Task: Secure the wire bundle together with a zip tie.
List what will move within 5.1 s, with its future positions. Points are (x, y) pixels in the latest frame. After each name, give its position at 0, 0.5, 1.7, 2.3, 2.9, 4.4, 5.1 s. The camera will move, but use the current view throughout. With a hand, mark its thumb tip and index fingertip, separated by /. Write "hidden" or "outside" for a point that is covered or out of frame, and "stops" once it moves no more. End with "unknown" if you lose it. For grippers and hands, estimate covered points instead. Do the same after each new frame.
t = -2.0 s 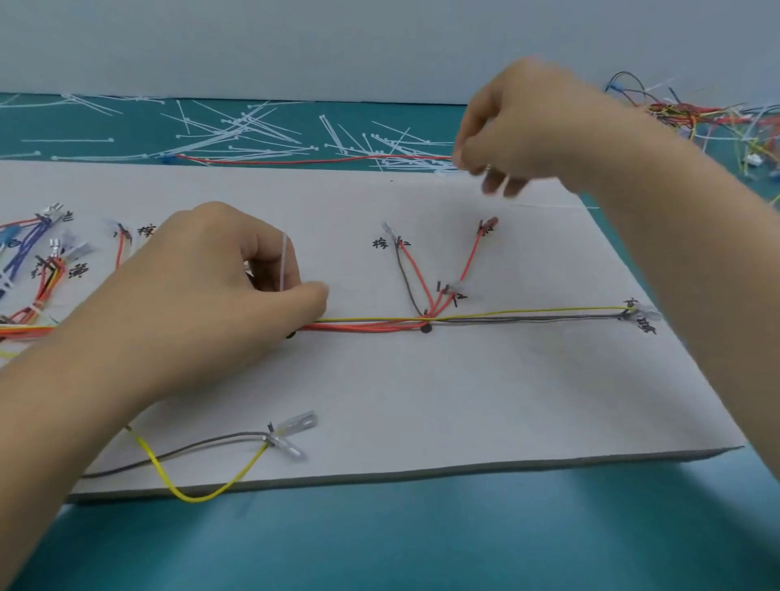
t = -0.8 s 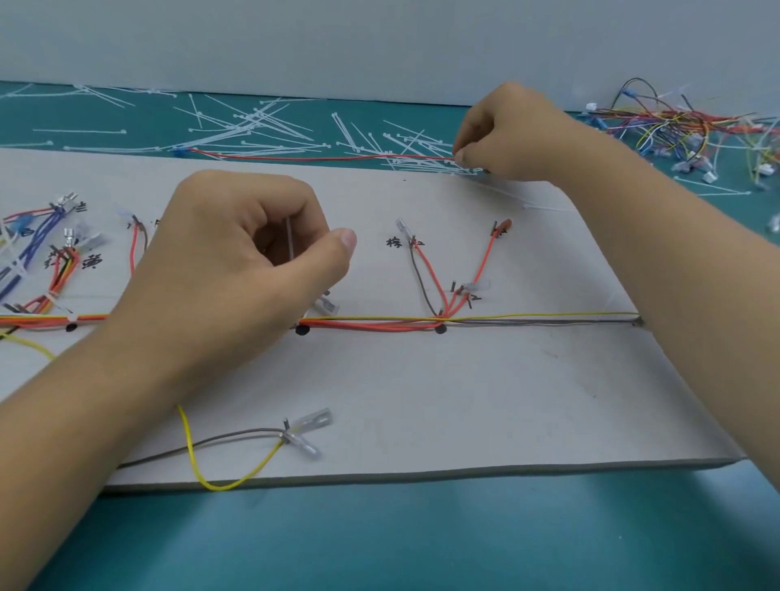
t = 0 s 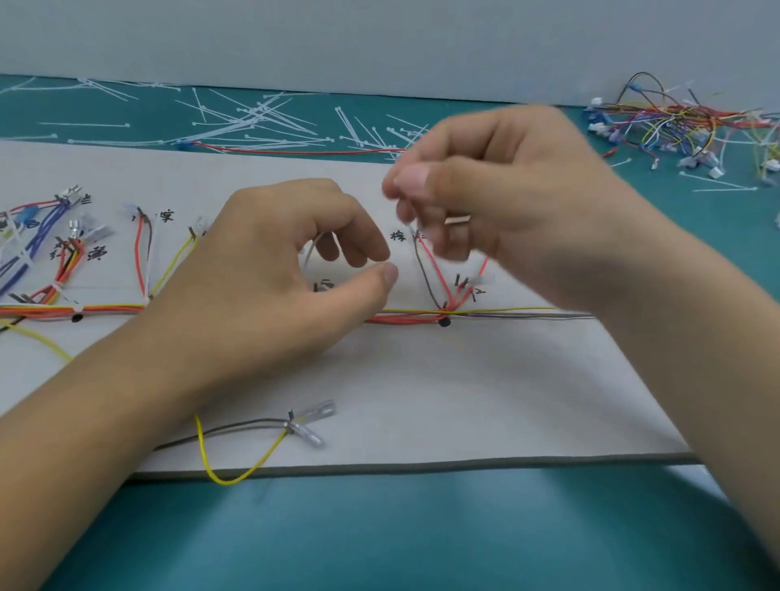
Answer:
white zip tie: (451, 217) (421, 288) (414, 294) (469, 221) (450, 231) (434, 242) (443, 265)
white zip tie: (458, 221) (454, 268) hidden hidden hidden hidden hidden
multicolored wire bundle: (136, 310) (136, 310) (136, 310) (136, 310) (171, 311) (183, 305) (180, 307)
left hand: (390, 271)/(387, 271) (422, 276)/(411, 298) (417, 294)/(413, 309) (418, 309)/(423, 303) (424, 302)/(418, 312) (468, 313)/(457, 312) (462, 291)/(459, 305)
right hand: (412, 192)/(405, 205) (423, 224)/(405, 236) (423, 254)/(410, 246) (476, 187)/(482, 176) (454, 214)/(453, 210) (446, 253)/(430, 255) (452, 274)/(440, 272)

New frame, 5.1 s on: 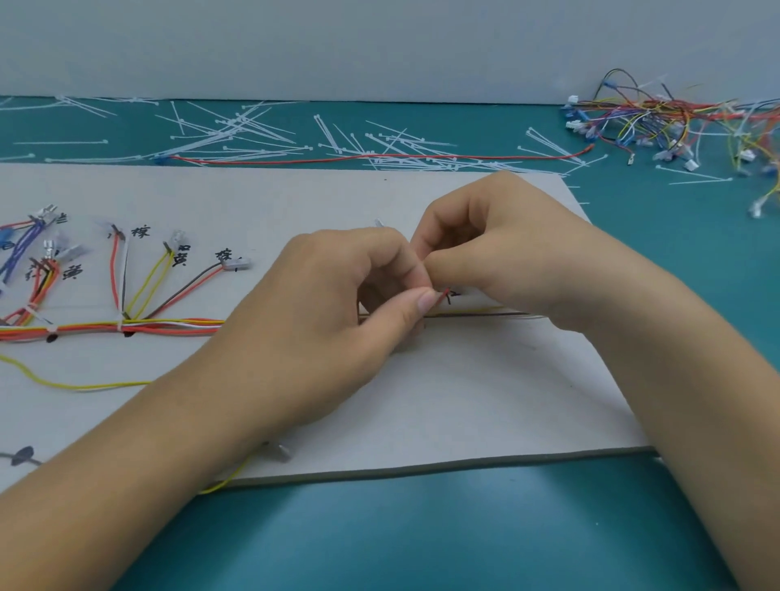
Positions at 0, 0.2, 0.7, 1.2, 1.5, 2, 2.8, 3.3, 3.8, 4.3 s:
white zip tie: (412, 270) (415, 276) (422, 291) (422, 280) (421, 282) (419, 285) (415, 291) (413, 286) (409, 309) (415, 289)
left hand: (429, 296)/(427, 310) (412, 290)/(417, 294) (400, 300)/(419, 294) (413, 303)/(400, 293) (412, 301)/(411, 302) (413, 298)/(411, 300) (407, 307)/(403, 288) (405, 301)/(399, 285) (409, 289)/(403, 295) (406, 290)/(406, 300)
right hand: (424, 279)/(411, 277) (422, 280)/(412, 278) (422, 277)/(418, 275) (421, 287)/(423, 281) (423, 287)/(425, 281) (423, 290)/(422, 284) (422, 295)/(425, 291) (424, 295)/(428, 290) (424, 288)/(419, 291) (428, 273)/(414, 283)

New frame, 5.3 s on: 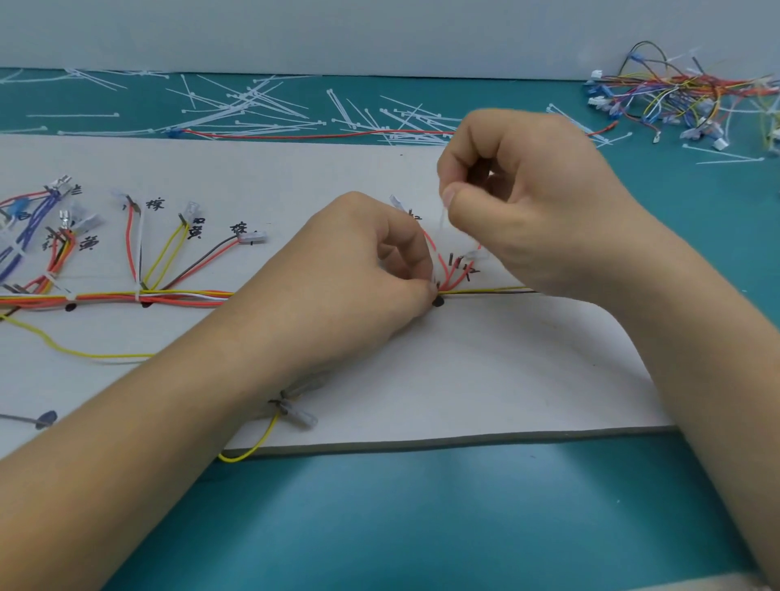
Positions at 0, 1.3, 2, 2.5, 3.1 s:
white zip tie: (441, 232) (436, 275) (432, 269) stops
white zip tie: hidden (619, 258) (613, 267) (549, 262) (449, 252)
multicolored wire bundle: (151, 297) (149, 297) (140, 302) (140, 302) (193, 304)
left hand: (422, 289)/(423, 297) (426, 290)/(428, 301) (419, 268)/(426, 268) (183, 293)/(184, 230) (264, 295)/(266, 300)
right hand: (457, 192)/(453, 197) (562, 180)/(528, 164) (551, 186)/(554, 203) (457, 228)/(425, 240) (423, 282)/(430, 294)

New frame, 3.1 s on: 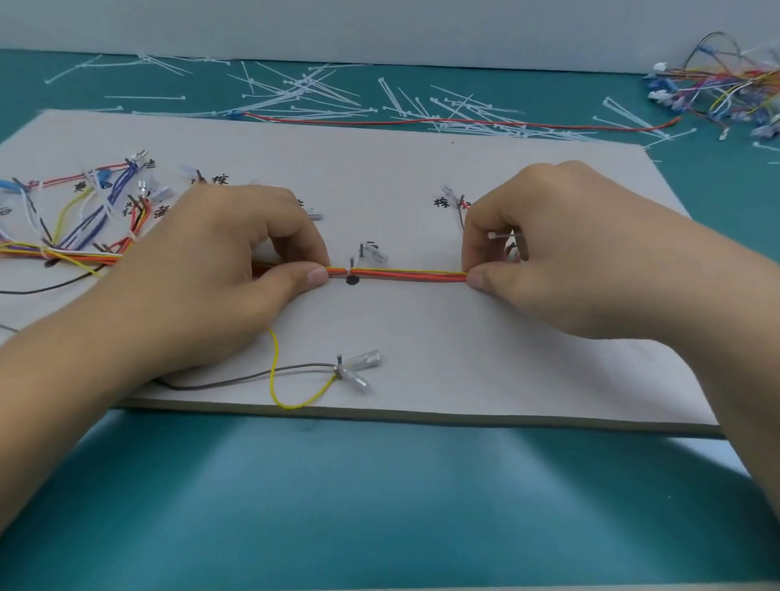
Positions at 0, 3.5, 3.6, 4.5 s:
white zip tie: (503, 236) (445, 327) (462, 284) (450, 290)
multicolored wire bundle: (262, 268) (384, 280) stops
right hand: (473, 265)/(482, 277) (408, 400)/(420, 385) (418, 333)/(395, 337) (417, 262)/(411, 261)

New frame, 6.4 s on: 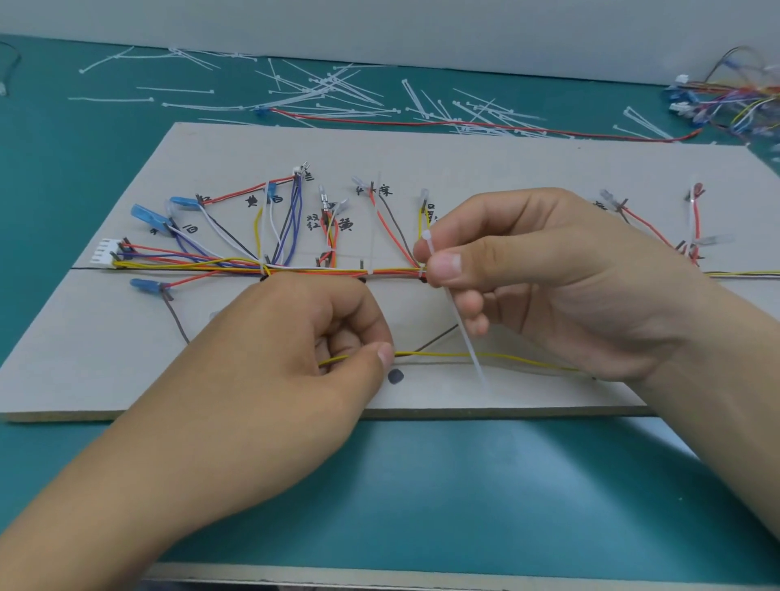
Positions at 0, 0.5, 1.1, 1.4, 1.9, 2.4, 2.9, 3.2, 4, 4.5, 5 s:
white zip tie: (456, 312) (406, 276) (393, 372) (398, 400) (392, 351) (384, 317) (384, 320) (388, 320) (406, 328) (417, 334) (411, 318)
multicolored wire bundle: (414, 273) (403, 274) (370, 276) (369, 274) (374, 275) (385, 276) (385, 275) (384, 276) (391, 274) (394, 273) (387, 272)
left hand: (392, 349)/(405, 343) (387, 355)/(396, 351) (385, 386)/(380, 379) (369, 383)/(406, 386) (397, 377)/(395, 394) (382, 337)/(371, 368) (387, 334)/(375, 368) (387, 334)/(374, 365) (406, 332)/(398, 325) (428, 335)/(428, 324) (422, 312)/(393, 344)
right hand: (442, 281)/(434, 264) (416, 229)/(427, 224) (378, 316)/(385, 313) (380, 321)/(388, 318) (380, 322)/(392, 319) (389, 328)/(396, 328) (391, 328)/(393, 329) (395, 306)/(399, 331) (414, 320)/(409, 329) (428, 309)/(423, 323) (418, 292)/(419, 303)

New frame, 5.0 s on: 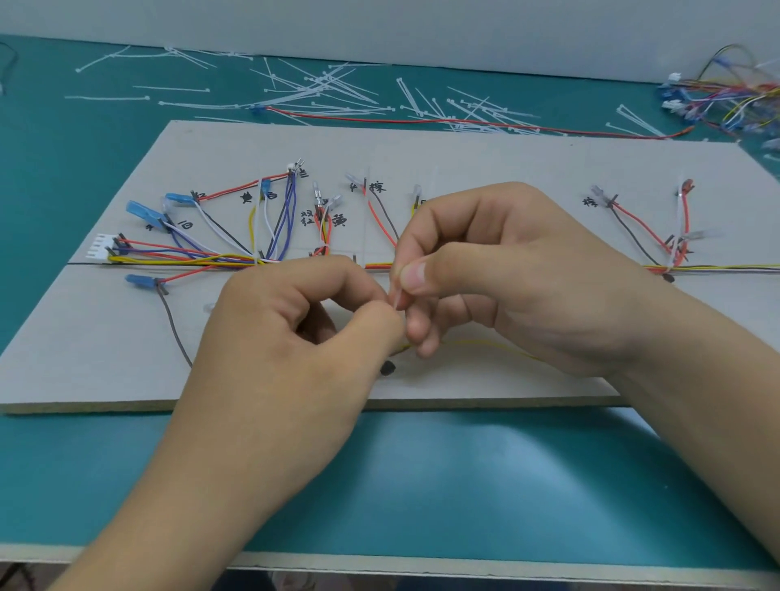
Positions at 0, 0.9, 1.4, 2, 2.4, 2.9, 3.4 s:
white zip tie: (402, 311) (403, 270) (343, 324) (363, 303) (376, 296) (423, 311) (423, 311)
multicolored wire bundle: (378, 266) (395, 268) (416, 269) (418, 268) stops
left hand: (413, 305)/(384, 336) (396, 363)/(379, 375) (332, 389)/(332, 370) (369, 358)/(366, 346) (376, 342)/(377, 336) (399, 361)/(397, 348) (393, 359)/(394, 346)
right hand: (409, 285)/(409, 295) (422, 229)/(416, 240) (504, 259)/(496, 266) (463, 367)/(442, 328) (502, 299)/(482, 328) (585, 336)/(561, 330) (596, 367)/(581, 343)

